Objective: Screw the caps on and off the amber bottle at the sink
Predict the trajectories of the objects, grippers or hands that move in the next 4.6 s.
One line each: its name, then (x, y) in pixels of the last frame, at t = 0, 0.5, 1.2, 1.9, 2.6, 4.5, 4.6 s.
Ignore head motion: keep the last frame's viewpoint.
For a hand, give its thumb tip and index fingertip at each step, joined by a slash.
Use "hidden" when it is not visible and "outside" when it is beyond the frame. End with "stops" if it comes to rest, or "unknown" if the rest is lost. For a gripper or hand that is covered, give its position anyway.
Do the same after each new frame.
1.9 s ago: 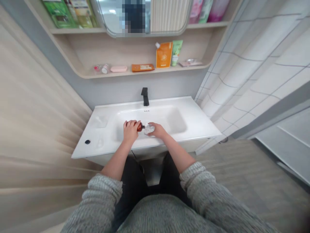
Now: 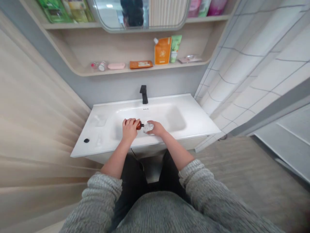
amber bottle: (135, 124) (135, 124) (135, 124) (137, 124) (137, 125) hidden (85, 130)
clear square dispenser bottle: (149, 128) (149, 128) (149, 128) (149, 125) (184, 117) (194, 119) (195, 119)
right hand: (147, 133)/(146, 123) (147, 133)/(146, 123) (147, 133)/(146, 123) (146, 130)/(149, 120) (180, 119)/(187, 115) (189, 121)/(199, 115) (189, 121)/(198, 116)

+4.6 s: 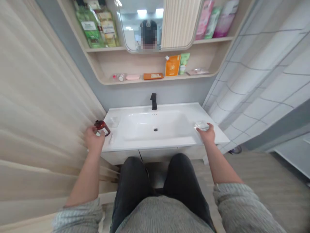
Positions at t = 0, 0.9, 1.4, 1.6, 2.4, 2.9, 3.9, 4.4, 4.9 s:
clear square dispenser bottle: (202, 126) (161, 136) (153, 147) (153, 151) (157, 157) (160, 158) (181, 135) (202, 120) (200, 114)
white pump cap: (112, 139) (141, 132) (146, 139) (151, 143) hidden hidden (183, 131) (205, 117) (203, 110)
left hand: (104, 130)/(98, 126) (144, 132)/(142, 130) (149, 140)/(149, 138) (151, 146)/(152, 146) (155, 150)/(154, 144) (155, 154)/(159, 150) (141, 138)/(139, 135) (139, 138)/(136, 137) (139, 138)/(136, 138)
right hand: (196, 128)/(206, 124) (159, 142)/(161, 131) (151, 153)/(151, 140) (150, 156)/(150, 143) (154, 161)/(153, 145) (155, 162)/(153, 147) (177, 138)/(183, 130) (198, 122)/(207, 119) (195, 116)/(208, 112)

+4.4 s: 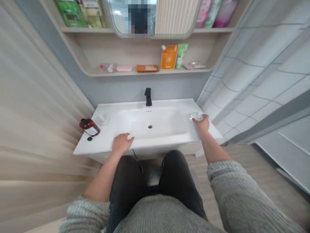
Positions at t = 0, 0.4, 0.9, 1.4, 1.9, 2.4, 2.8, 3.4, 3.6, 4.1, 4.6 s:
clear square dispenser bottle: (197, 117) (195, 111) stops
white pump cap: (201, 114) (198, 106) stops
clear dispenser bottle: (103, 120) (103, 120) (103, 120) (129, 126) (150, 131) stops
white pump cap: (99, 116) (99, 116) (99, 116) (122, 124) (142, 131) (145, 131) stops
left hand: (133, 137)/(129, 135) (133, 137)/(129, 137) (122, 128)/(121, 124) (108, 113)/(107, 113) (143, 131)/(144, 127) (146, 132)/(147, 129) (146, 129)/(144, 131) stops
right hand: (193, 119)/(202, 115) (190, 113)/(203, 108) (157, 135)/(157, 137) (155, 135)/(156, 136) (153, 136)/(155, 127) (148, 137)/(147, 127) stops

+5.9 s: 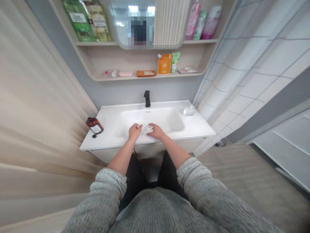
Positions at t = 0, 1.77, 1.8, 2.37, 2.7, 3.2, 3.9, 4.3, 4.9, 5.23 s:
amber bottle: (95, 126) (95, 126) (95, 126) (95, 126) (95, 126) (95, 126) (94, 126) (102, 120) (134, 124) (135, 125)
white pump cap: (140, 127) (129, 130) (129, 131) (112, 136) (102, 139) (100, 137) (105, 135) stops
left hand: (142, 125)/(140, 129) (130, 127)/(131, 128) (129, 128)/(129, 129) unknown

